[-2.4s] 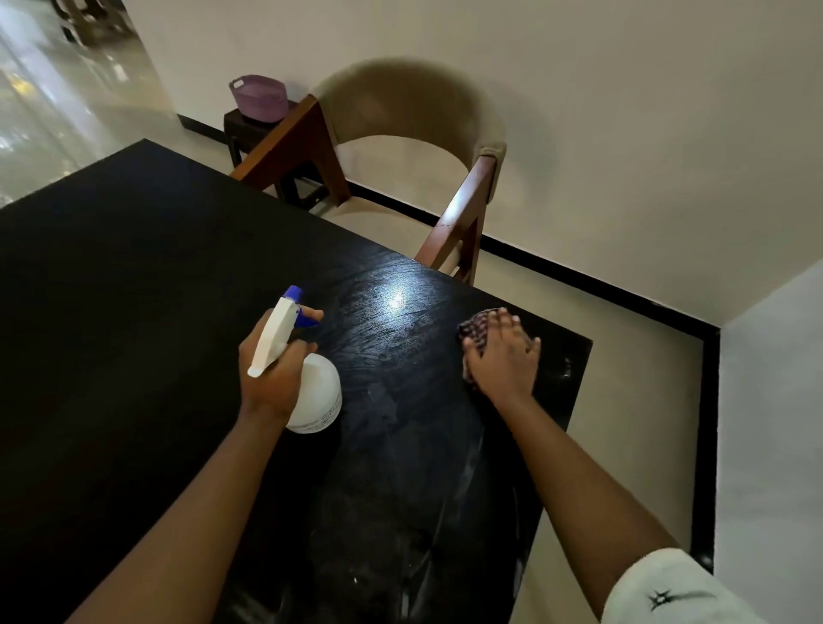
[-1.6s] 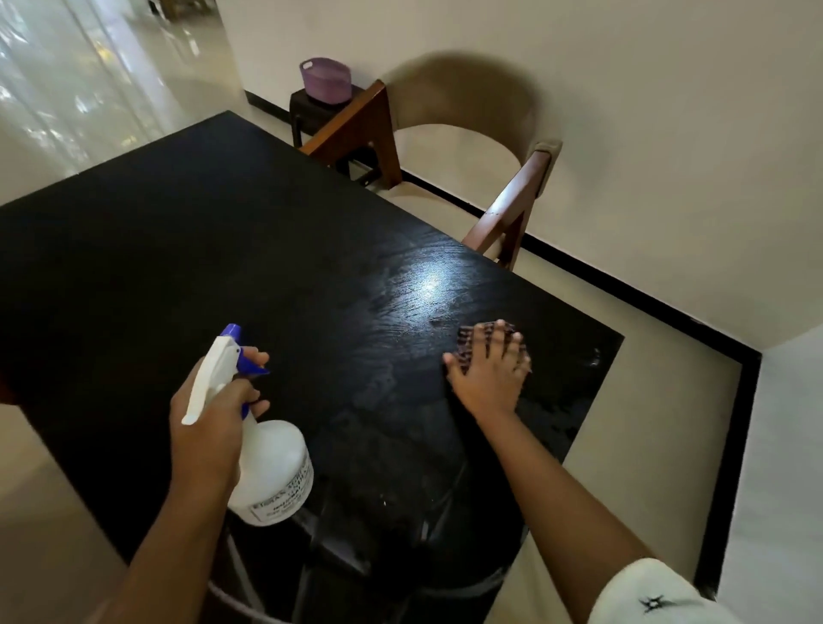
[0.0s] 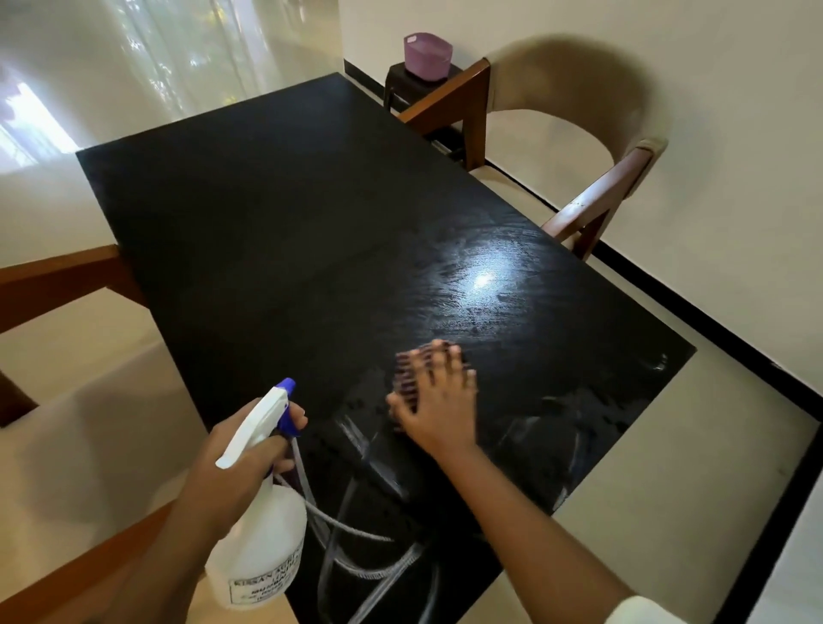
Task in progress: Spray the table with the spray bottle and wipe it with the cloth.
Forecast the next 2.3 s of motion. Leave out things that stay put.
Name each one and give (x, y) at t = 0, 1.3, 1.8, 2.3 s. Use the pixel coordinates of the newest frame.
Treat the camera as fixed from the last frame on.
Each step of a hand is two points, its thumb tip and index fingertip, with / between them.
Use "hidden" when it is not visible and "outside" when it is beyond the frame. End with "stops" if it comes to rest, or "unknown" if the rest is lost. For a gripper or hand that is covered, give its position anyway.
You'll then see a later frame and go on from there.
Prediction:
white spray bottle with blue nozzle: (260, 515) hidden hidden (124, 616)
checkered cloth: (422, 371) (329, 425) (385, 415) (337, 437)
right hand: (394, 396)/(416, 357) (298, 458)/(321, 407) (351, 434)/(382, 397) (309, 457)/(340, 411)

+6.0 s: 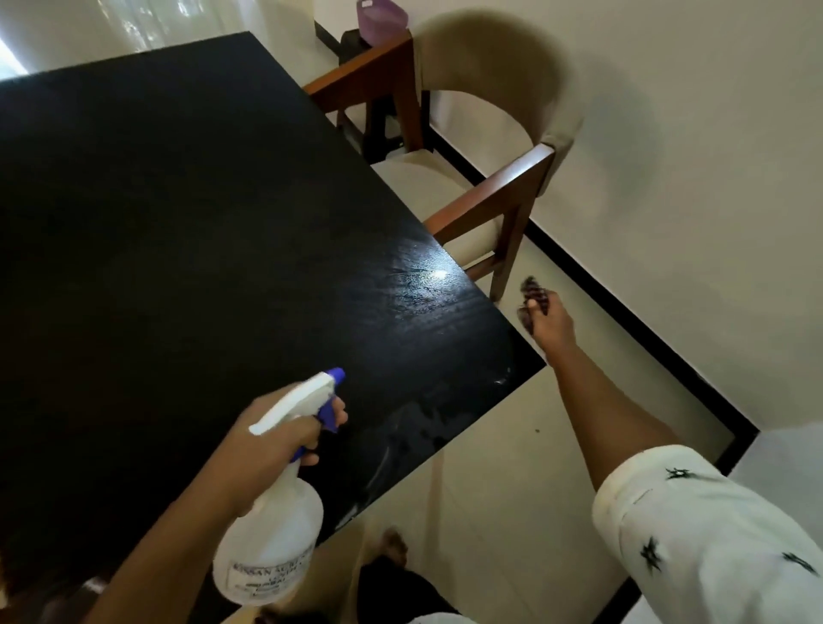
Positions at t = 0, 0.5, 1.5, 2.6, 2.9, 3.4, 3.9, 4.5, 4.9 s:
white spray bottle with blue nozzle: (275, 508) (435, 533) (311, 552) outside outside outside outside outside outside
checkered cloth: (534, 302) (570, 343) (419, 425) (469, 375) (380, 445) (380, 453) (415, 427) (374, 443) (285, 484)
left hand: (329, 429)/(341, 400) (477, 444)/(485, 438) (330, 471)/(349, 442) (292, 571)/(319, 526) outside/(307, 579) outside outside/(283, 583) outside outside
right hand: (529, 302)/(531, 293) (567, 340)/(567, 324) (408, 458)/(408, 411) (446, 393)/(463, 361) (373, 470)/(370, 416) (358, 485)/(368, 431) (395, 460)/(398, 401) (361, 487)/(358, 423) (265, 555)/(253, 473)

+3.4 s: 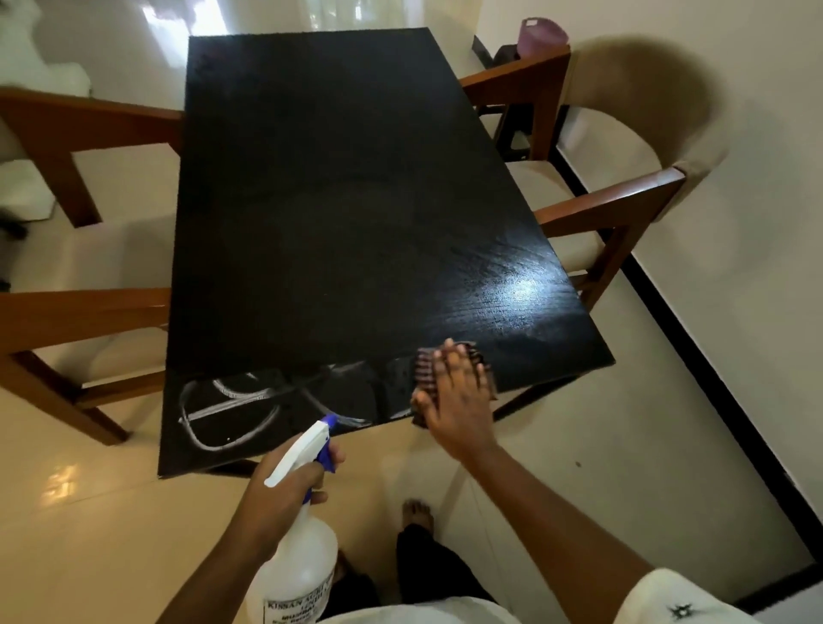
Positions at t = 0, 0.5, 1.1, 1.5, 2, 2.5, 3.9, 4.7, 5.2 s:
white spray bottle with blue nozzle: (296, 540) (332, 516) (307, 535) (312, 534) (300, 553) (288, 558) (238, 564) (163, 581) (123, 619)
checkered cloth: (445, 376) (480, 367) (442, 367) (366, 367) (404, 381) (395, 378) (338, 390) (304, 385) (163, 401)
left hand: (328, 473)/(344, 447) (349, 452)/(352, 425) (313, 466)/(317, 441) (311, 471)/(316, 443) (304, 477)/(305, 465) (286, 506)/(290, 495) (211, 512)/(210, 481) (131, 526)/(130, 502) (88, 567)/(104, 532)
right hand: (420, 391)/(439, 358) (456, 385)/(471, 343) (423, 394)/(432, 350) (339, 409)/(345, 351) (407, 418)/(394, 355) (406, 422)/(367, 385) (354, 424)/(314, 393) (325, 410)/(279, 376) (168, 416)/(142, 393)

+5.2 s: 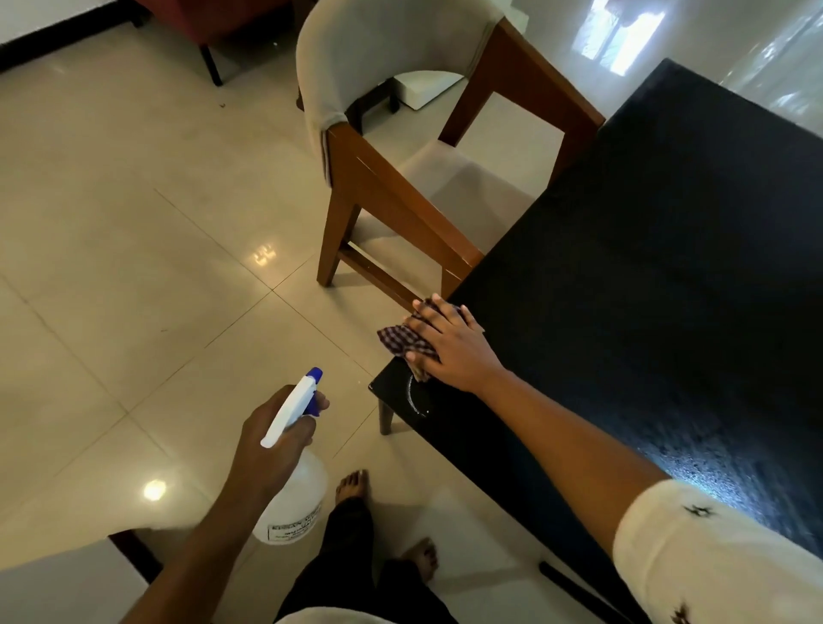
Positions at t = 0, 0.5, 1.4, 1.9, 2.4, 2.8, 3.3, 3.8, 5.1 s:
white spray bottle with blue nozzle: (293, 477) (307, 512) (292, 459) (296, 455) (354, 501) (431, 585) (474, 599) outside outside
checkered cloth: (414, 337) (489, 411) (451, 449) (377, 370) (444, 432) (554, 531) outside outside outside
left hand: (309, 421)/(326, 400) (358, 457)/(371, 452) (309, 405)/(332, 389) (315, 403)/(332, 379) (374, 447)/(398, 430) (467, 523)/(486, 508) (509, 555)/(537, 551) (555, 606)/(577, 590) outside
right hand: (409, 353)/(407, 316) (490, 418)/(492, 378) (451, 495)/(437, 435) (369, 403)/(350, 362) (444, 474)/(411, 433) (559, 586)/(525, 537) outside outside outside

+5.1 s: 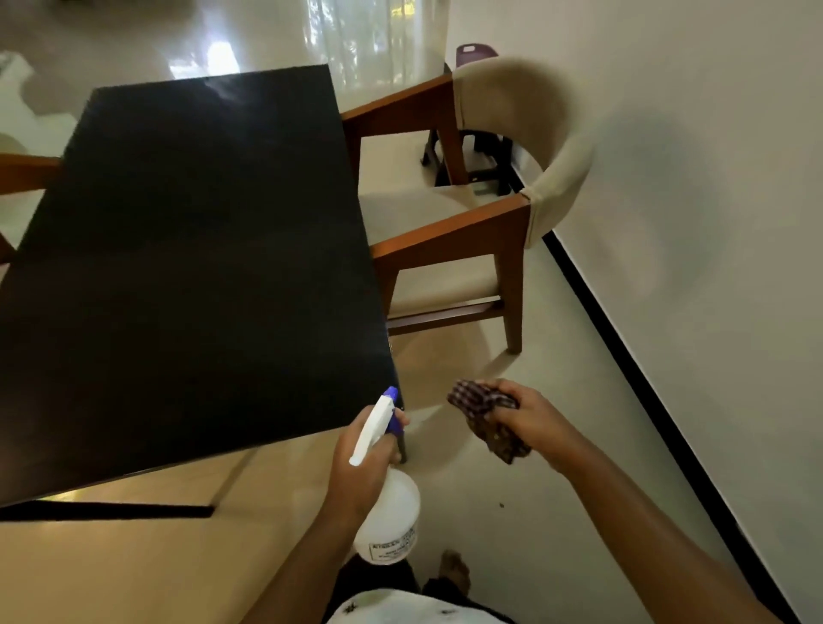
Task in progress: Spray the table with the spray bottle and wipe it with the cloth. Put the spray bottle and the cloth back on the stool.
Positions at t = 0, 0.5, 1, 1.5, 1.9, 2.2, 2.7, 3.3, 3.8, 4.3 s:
white spray bottle with blue nozzle: (385, 495) (503, 331) (528, 154) (534, 100) (535, 95) (512, 50) outside outside outside outside
checkered cloth: (486, 416) (570, 286) (570, 113) (538, 67) (518, 77) (487, 51) outside outside outside outside
left hand: (394, 445)/(405, 421) (509, 287)/(519, 265) (525, 116)/(522, 100) (510, 75)/(492, 68) (508, 76)/(492, 72) (483, 42)/(478, 18) outside outside outside outside
right hand: (488, 412)/(474, 386) (573, 289)/(563, 270) (569, 109)/(565, 96) (540, 65)/(519, 57) (523, 72)/(498, 72) (490, 47)/(468, 48) outside outside outside outside

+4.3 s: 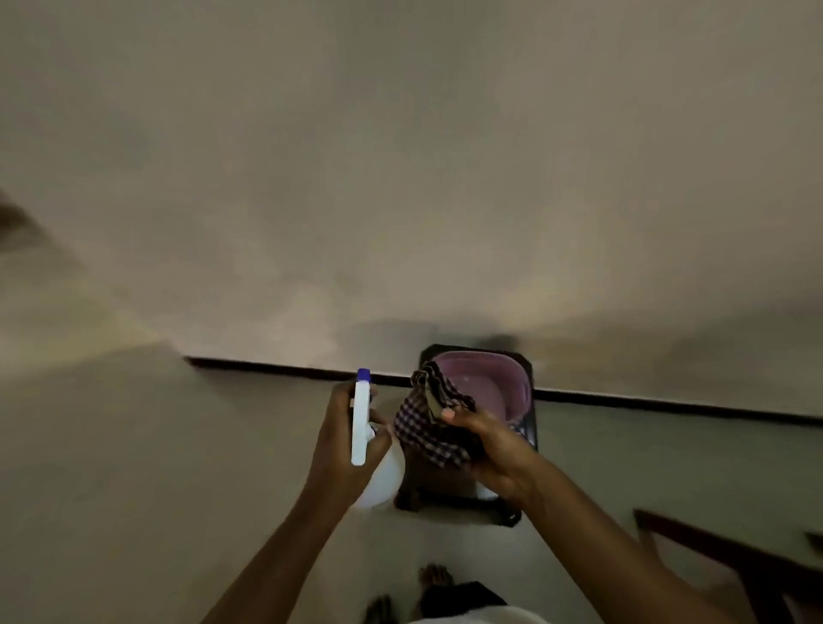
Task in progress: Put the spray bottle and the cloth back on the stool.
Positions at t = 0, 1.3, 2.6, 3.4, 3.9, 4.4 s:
white spray bottle with blue nozzle: (374, 453) (451, 379) (459, 353) stops
checkered cloth: (433, 416) (529, 401) (505, 351) (518, 389) (484, 394) (482, 394)
left hand: (388, 428)/(375, 393) (469, 376)/(448, 344) (498, 328)/(510, 345) (438, 378)/(433, 360) (431, 395)/(435, 379) (433, 388)/(434, 375)
right hand: (434, 415)/(427, 397) (551, 380)/(532, 388) (541, 344)/(538, 377) (520, 379)/(526, 374) (492, 393)/(494, 394) (473, 411)/(482, 392)

